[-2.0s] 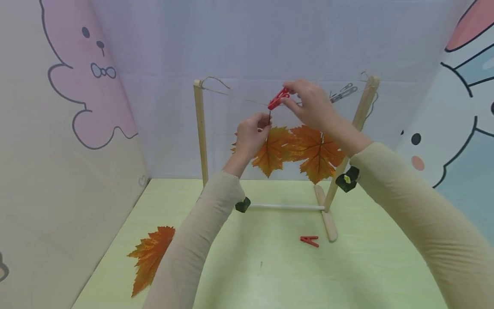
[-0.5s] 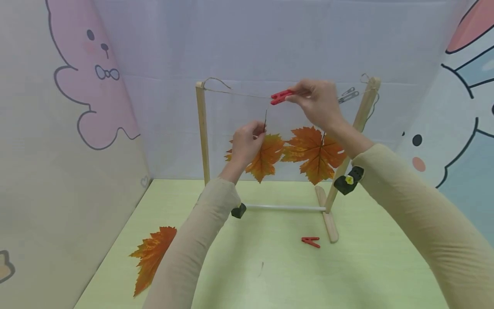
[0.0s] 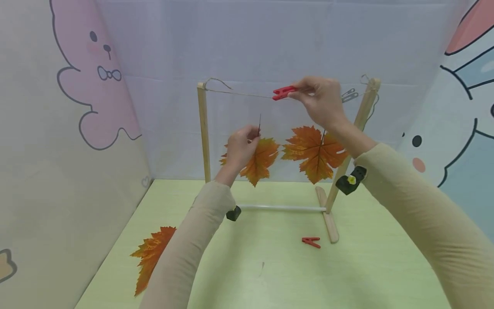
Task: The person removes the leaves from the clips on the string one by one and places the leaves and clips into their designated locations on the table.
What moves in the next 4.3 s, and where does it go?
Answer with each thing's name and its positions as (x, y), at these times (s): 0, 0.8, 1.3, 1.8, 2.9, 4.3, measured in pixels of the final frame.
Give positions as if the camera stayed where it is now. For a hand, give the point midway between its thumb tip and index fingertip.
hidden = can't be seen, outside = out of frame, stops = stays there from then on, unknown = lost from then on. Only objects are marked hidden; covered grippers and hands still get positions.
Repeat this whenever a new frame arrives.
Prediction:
orange maple leaf: (256, 160) (248, 167) (242, 172) (237, 181) (227, 206) (218, 235)
red clothespin: (284, 93) (289, 99) (291, 109) (294, 125) (299, 158) (300, 199)
left hand: (259, 135) (249, 142) (244, 147) (239, 155) (233, 173) (227, 199)
right hand: (289, 90) (292, 98) (295, 108) (296, 124) (302, 159) (301, 199)

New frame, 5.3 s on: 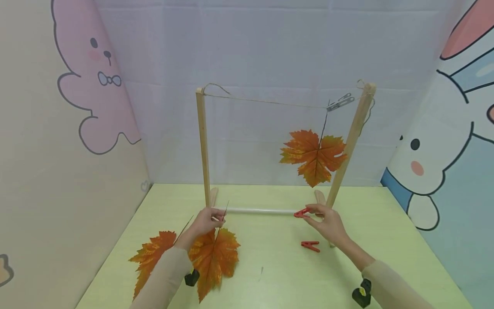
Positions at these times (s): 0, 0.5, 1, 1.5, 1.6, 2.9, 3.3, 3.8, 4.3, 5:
orange maple leaf: (214, 257) (212, 265) (213, 265) (214, 268) (214, 268) (214, 271) stops
red clothespin: (302, 214) (302, 217) (302, 221) (300, 223) (300, 224) (306, 228) stops
left hand: (223, 220) (222, 226) (223, 230) (223, 234) (223, 235) (219, 234) (215, 233) (212, 230) (212, 233) (210, 237)
right hand: (303, 213) (303, 217) (303, 221) (302, 223) (301, 224) (307, 228) (310, 229) stops

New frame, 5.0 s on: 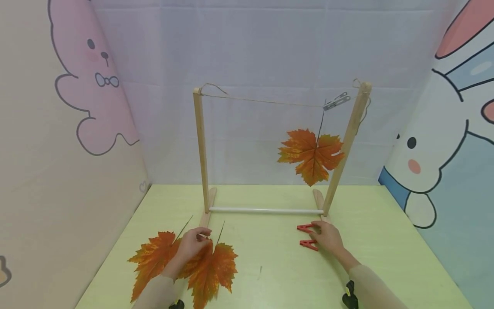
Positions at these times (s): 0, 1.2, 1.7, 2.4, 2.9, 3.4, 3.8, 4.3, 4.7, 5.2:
left hand: (209, 237) (213, 233) (224, 220) (240, 206) (248, 199) (259, 189) (266, 184) (275, 175) (280, 169) (290, 161)
right hand: (310, 229) (310, 228) (310, 219) (310, 208) (308, 201) (310, 193) (313, 183) (317, 164) (314, 151) (320, 133)

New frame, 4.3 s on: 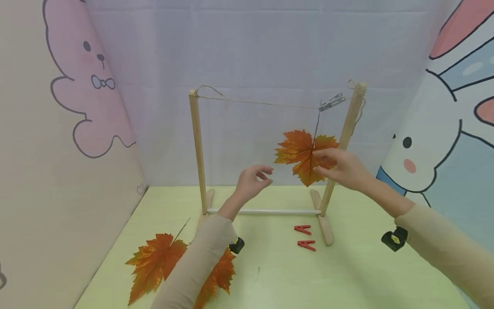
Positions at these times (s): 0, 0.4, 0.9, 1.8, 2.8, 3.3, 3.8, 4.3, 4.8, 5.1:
left hand: (272, 176) (277, 170) (286, 162) (308, 144) (318, 126) (322, 126) (319, 128) stops
right hand: (313, 165) (310, 152) (316, 134) (333, 98) (334, 96) (336, 96) (336, 98) (334, 101) (336, 102) (336, 105)

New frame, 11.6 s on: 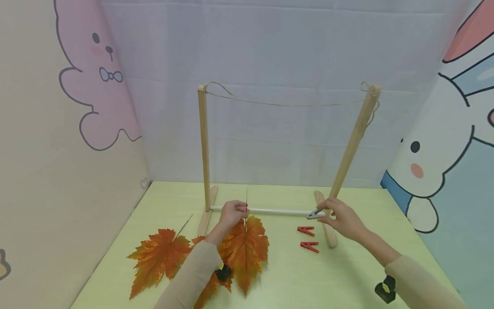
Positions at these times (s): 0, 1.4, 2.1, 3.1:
orange maple leaf: (245, 249) (243, 267) stops
gray clothespin: (316, 214) (316, 232) (315, 238) (316, 247)
left hand: (247, 211) (242, 230) stops
right hand: (316, 216) (316, 233) (316, 238) (316, 248)

